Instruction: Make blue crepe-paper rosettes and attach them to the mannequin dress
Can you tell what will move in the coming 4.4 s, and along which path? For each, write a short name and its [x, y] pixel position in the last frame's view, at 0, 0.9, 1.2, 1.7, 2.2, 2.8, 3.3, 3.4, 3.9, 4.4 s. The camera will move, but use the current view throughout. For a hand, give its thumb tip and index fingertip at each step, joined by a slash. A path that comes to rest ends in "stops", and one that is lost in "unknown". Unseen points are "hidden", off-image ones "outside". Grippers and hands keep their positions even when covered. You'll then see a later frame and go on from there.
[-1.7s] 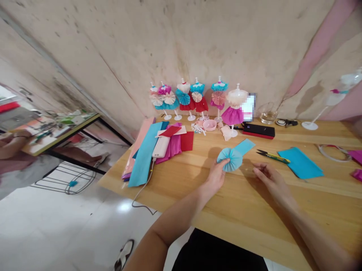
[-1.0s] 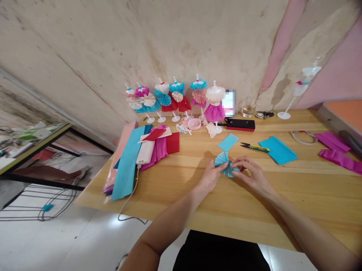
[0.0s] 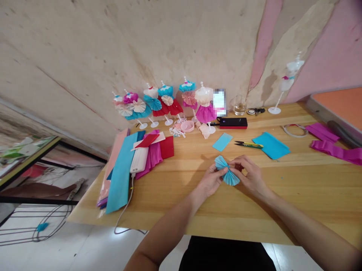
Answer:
left hand: [228, 170]/[226, 166] [230, 170]/[228, 164] [226, 170]/[219, 158] [236, 183]/[234, 161] [228, 175]/[230, 167] [228, 171]/[225, 158] [221, 163]/[219, 159] [221, 163]/[219, 159] [223, 165]/[222, 161] [232, 174]/[220, 150]

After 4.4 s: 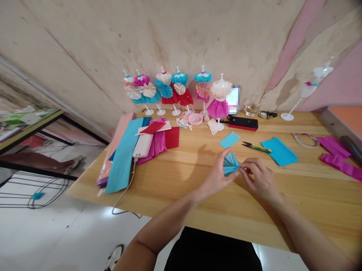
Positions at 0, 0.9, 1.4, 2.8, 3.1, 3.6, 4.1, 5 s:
left hand: [242, 175]/[232, 149] [237, 171]/[238, 171] [236, 168]/[235, 166] [237, 172]/[235, 160] [238, 172]/[238, 159] [235, 168]/[235, 164] [238, 170]/[232, 156] [235, 168]/[232, 158]

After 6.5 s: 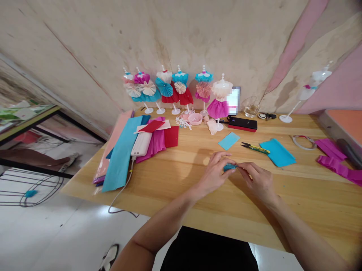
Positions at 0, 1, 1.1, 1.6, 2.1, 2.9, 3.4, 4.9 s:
blue pleated crepe-paper rosette: [230, 167] [232, 166] [236, 167] [238, 168] [233, 165] [229, 172] hidden [228, 171]
left hand: [235, 170]/[236, 165] [231, 167]/[234, 166] [229, 168]/[234, 167] [228, 170]/[236, 170] [231, 168]/[233, 166] [230, 178]/[232, 168] [227, 171]/[226, 172] [227, 173]/[227, 172]
right hand: [241, 170]/[237, 167] [242, 170]/[240, 169] [244, 171]/[242, 170] [244, 171]/[244, 170] [242, 168]/[239, 165] [231, 172]/[230, 171] [231, 171]/[231, 172] [229, 173]/[229, 173]

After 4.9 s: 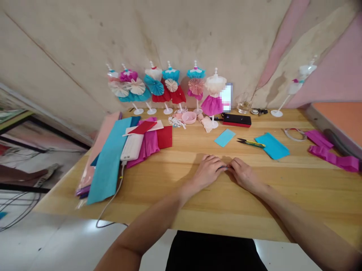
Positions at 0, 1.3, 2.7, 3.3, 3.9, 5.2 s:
blue pleated crepe-paper rosette: [225, 168] [216, 161] [221, 173] [222, 177] stops
thin roll of double-sided tape: [295, 134] hidden [241, 170] [243, 176] stops
left hand: [225, 170]/[224, 168] [221, 161]/[223, 160] [227, 174]/[231, 173] [231, 184]/[232, 182] [231, 181]/[232, 180] [234, 184]/[226, 177]

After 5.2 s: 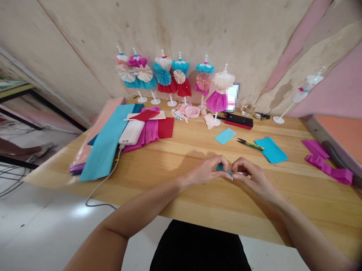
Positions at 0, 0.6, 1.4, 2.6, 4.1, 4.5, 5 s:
thin roll of double-sided tape: [242, 175] [236, 173] [237, 181] [235, 180] [232, 178] [231, 179] [230, 181]
left hand: [233, 178]/[225, 171] [228, 169]/[224, 165] [230, 173]/[232, 166] [230, 172]/[231, 164] [222, 164]/[226, 161] [223, 164]/[225, 164] [225, 169]/[224, 165]
right hand: [233, 175]/[234, 174] [231, 172]/[230, 170] [234, 169]/[229, 170] [233, 168]/[229, 168] [229, 166]/[224, 163] [230, 167]/[224, 167] [227, 169]/[221, 166]

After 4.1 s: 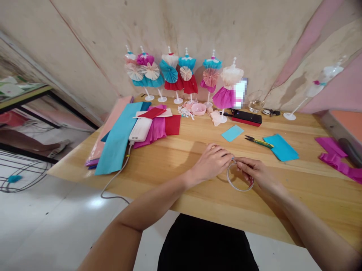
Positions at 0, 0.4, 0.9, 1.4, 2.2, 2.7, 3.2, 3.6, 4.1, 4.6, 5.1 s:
blue pleated crepe-paper rosette: [232, 160] [232, 161] [231, 165] [230, 163] [230, 163] [228, 165] stops
thin roll of double-sided tape: [240, 175] [239, 176] [238, 179] [237, 178] [238, 179] [244, 180] [246, 181] stops
left hand: [231, 161]/[234, 158] [232, 161]/[233, 161] [233, 167]/[232, 162] [229, 164]/[230, 162] [229, 163]/[231, 163] [232, 166]/[235, 166] [233, 167]/[237, 167] [235, 170]/[239, 168] [234, 167]/[237, 165] [233, 167]/[236, 167] [234, 168]/[237, 169]
right hand: [238, 164]/[232, 160] [238, 164]/[232, 164] [235, 166]/[229, 163] [236, 166]/[229, 162] [235, 166]/[229, 166] [242, 165]/[238, 172] [237, 169]/[238, 174] [238, 168]/[239, 173] [237, 169]/[236, 172] [238, 170]/[237, 172] [239, 172]/[238, 173]

